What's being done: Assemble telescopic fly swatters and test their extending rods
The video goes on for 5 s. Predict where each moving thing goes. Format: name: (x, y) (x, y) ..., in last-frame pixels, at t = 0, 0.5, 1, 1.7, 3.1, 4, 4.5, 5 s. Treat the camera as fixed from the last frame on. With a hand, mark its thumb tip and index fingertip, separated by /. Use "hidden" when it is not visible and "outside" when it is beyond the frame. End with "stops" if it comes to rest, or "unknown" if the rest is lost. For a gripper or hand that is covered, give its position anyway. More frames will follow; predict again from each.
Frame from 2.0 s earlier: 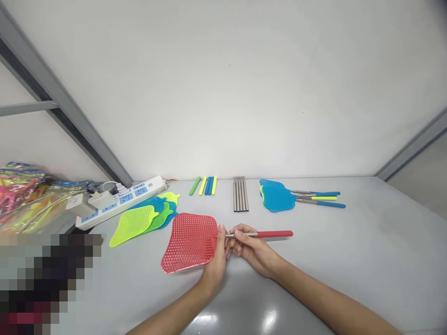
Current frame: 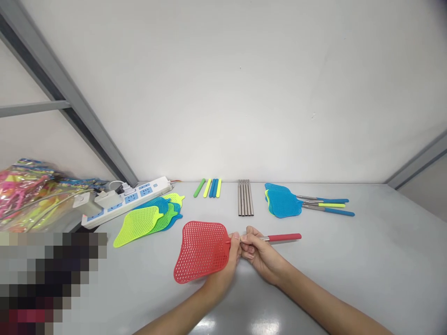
red telescopic fly swatter: (228, 242) (228, 242) (228, 240) (223, 241) (224, 238) (228, 241) (225, 256) (229, 256)
left hand: (241, 237)/(237, 257) (241, 237)/(237, 256) (240, 235)/(235, 254) (226, 237)/(235, 255) (237, 234)/(235, 250) (243, 237)/(244, 255) (249, 257)/(244, 264) (249, 257)/(249, 266)
right hand: (244, 239)/(255, 244) (244, 238)/(255, 243) (245, 237)/(257, 241) (251, 236)/(254, 243) (252, 234)/(253, 241) (247, 235)/(246, 250) (245, 244)/(250, 267) (247, 244)/(253, 264)

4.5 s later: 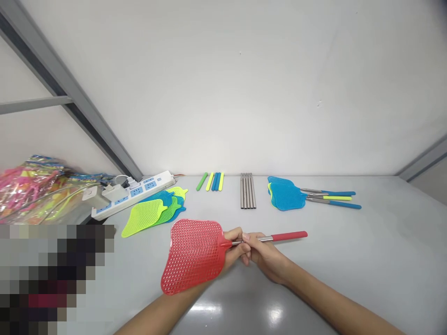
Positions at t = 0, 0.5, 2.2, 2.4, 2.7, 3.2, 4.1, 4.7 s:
red telescopic fly swatter: (226, 246) (230, 246) (227, 234) (226, 233) (226, 232) (225, 234) (219, 239) (222, 238)
left hand: (250, 247)/(245, 254) (249, 247)/(250, 256) (241, 230)/(233, 248) stops
right hand: (246, 234)/(251, 257) (247, 235)/(254, 254) (251, 227)/(264, 239) (251, 226)/(265, 239) (251, 224)/(264, 237) (252, 220)/(255, 242) (254, 221)/(263, 241) (251, 220)/(256, 246)

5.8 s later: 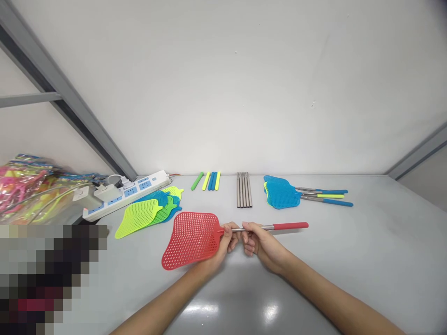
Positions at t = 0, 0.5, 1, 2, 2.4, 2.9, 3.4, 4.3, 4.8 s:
red telescopic fly swatter: (221, 232) (222, 226) (222, 227) (221, 223) (219, 220) (218, 218) (216, 216) (215, 215) (214, 219)
left hand: (231, 225)/(243, 243) (215, 219)/(233, 229) (213, 221)/(226, 231) (210, 216)/(223, 225) (206, 212)/(218, 222) (203, 210)/(215, 220) (200, 209)/(211, 219) (195, 207)/(207, 217) (199, 211)/(211, 216)
right hand: (246, 224)/(250, 243) (244, 223)/(241, 240) (242, 225)/(245, 243) (246, 221)/(253, 237) (249, 219)/(257, 233) (253, 216)/(261, 230) (256, 214)/(264, 229) (259, 211)/(267, 225) (256, 214)/(260, 228)

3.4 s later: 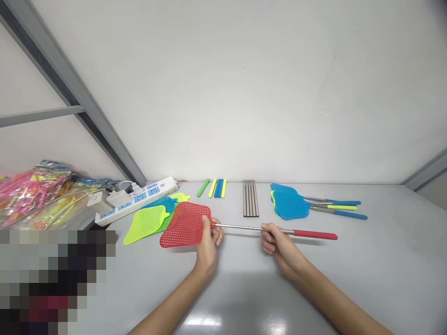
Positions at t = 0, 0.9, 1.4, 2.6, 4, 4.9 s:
red telescopic fly swatter: (223, 225) (222, 224) (221, 228) (209, 238) (204, 256) (203, 249)
left hand: (207, 217)/(218, 228) (203, 215)/(214, 226) (206, 219)/(218, 225) (243, 234)/(246, 247) (249, 244)/(250, 265) (244, 234)/(248, 260)
right hand: (264, 225)/(273, 240) (267, 221)/(276, 236) (264, 224)/(268, 240) (255, 234)/(259, 254) (255, 236)/(265, 266) (254, 233)/(257, 258)

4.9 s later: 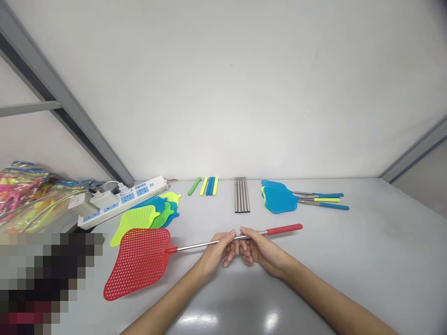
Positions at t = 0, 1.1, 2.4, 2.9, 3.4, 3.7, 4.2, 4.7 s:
red telescopic fly swatter: (193, 247) (193, 251) (193, 256) (194, 252) (196, 247) (194, 261) (191, 262) (192, 251)
left hand: (234, 229)/(238, 254) (242, 240)/(242, 243) (238, 243)/(244, 248) (238, 242)/(238, 256) (240, 241)/(243, 248) (241, 244)/(247, 248) (240, 248)/(240, 255) (238, 241)/(249, 249)

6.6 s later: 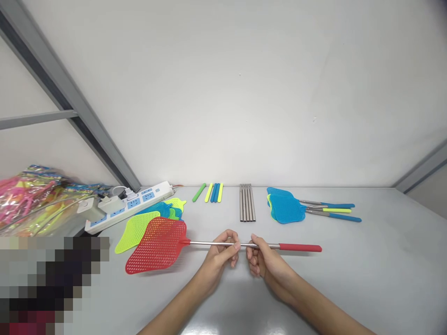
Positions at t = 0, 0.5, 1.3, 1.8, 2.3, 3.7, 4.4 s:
left hand: (240, 243)/(238, 244) (234, 239)/(232, 239) (233, 240)/(231, 244) (235, 238)/(232, 246) (238, 240)/(237, 250) (241, 251)/(247, 245) (235, 242)/(234, 250)
right hand: (254, 234)/(251, 258) (256, 232)/(254, 254) (257, 232)/(256, 253) (256, 234)/(254, 254) (255, 234)/(254, 256) (252, 237)/(255, 256) (252, 240)/(260, 254)

